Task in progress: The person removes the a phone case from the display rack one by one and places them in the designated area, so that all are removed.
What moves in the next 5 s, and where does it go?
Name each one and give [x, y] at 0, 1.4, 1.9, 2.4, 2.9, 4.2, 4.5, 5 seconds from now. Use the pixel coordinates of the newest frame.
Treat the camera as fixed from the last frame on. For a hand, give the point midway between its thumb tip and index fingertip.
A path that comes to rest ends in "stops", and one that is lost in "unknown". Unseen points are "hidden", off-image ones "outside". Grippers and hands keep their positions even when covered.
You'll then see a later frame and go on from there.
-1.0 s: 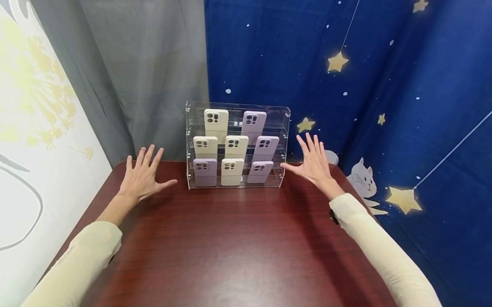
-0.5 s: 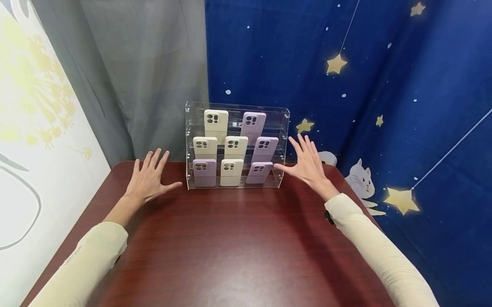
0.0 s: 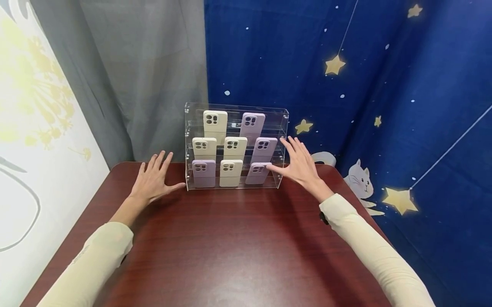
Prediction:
left hand: [173, 169] [182, 168] [183, 167] stops
right hand: [270, 153] [250, 159] [242, 159] [233, 161] [227, 162] [216, 161] [215, 161] [210, 161]

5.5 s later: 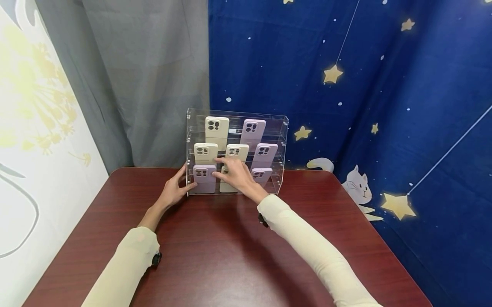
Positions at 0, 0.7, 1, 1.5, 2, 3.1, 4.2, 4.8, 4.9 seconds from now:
purple phone case: [204, 179] [204, 179] [204, 178] [206, 176] [205, 170] [204, 175] [204, 197] [202, 205] [202, 206]
right hand: [208, 166] [207, 168] [207, 168] [206, 163] [206, 157] [208, 154] [207, 174] [205, 183] [205, 183]

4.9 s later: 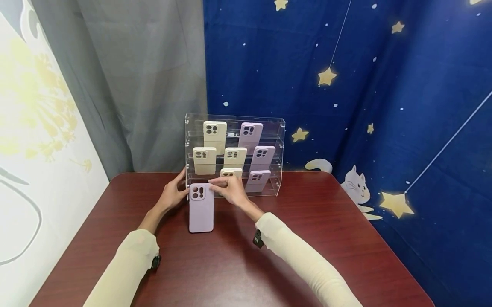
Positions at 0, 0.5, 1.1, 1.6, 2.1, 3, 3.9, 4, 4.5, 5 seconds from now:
purple phone case: [201, 208] [202, 208] [200, 215] [198, 220] stops
right hand: [204, 185] [206, 186] [205, 191] [203, 197] [202, 201] [205, 197] [210, 189] [211, 188] [219, 183] [225, 178]

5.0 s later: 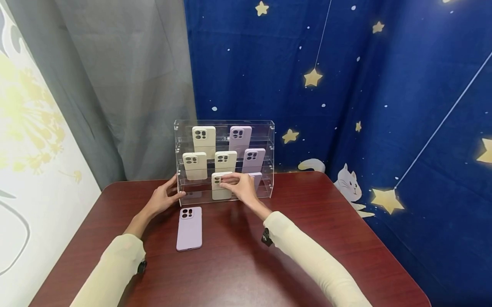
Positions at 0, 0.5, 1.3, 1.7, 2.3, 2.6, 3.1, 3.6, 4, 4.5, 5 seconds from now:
cream phone case: [222, 186] [222, 186] [222, 186] [222, 185] [222, 186] [222, 186] [221, 183] [218, 180] [217, 176] [215, 179] [215, 189]
right hand: [216, 181] [222, 178] [226, 173] [226, 172] [225, 173] [225, 173] [224, 171] [223, 167] [222, 164] [222, 163] [220, 171]

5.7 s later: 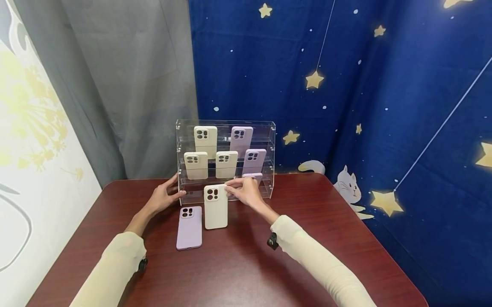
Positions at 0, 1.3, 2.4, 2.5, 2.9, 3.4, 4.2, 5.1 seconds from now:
cream phone case: [216, 206] [215, 217] [214, 223] stops
right hand: [220, 186] [218, 194] [217, 202] [217, 202] [217, 202] [219, 199] [223, 193] [238, 190]

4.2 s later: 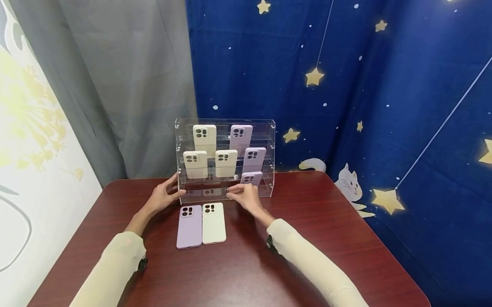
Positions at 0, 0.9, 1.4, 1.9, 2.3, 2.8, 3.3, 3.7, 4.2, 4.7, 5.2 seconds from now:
right hand: [223, 193] [238, 189] [245, 188] [253, 186] [257, 182] [255, 176] [254, 176] [255, 175] [254, 172] [252, 169] [251, 168]

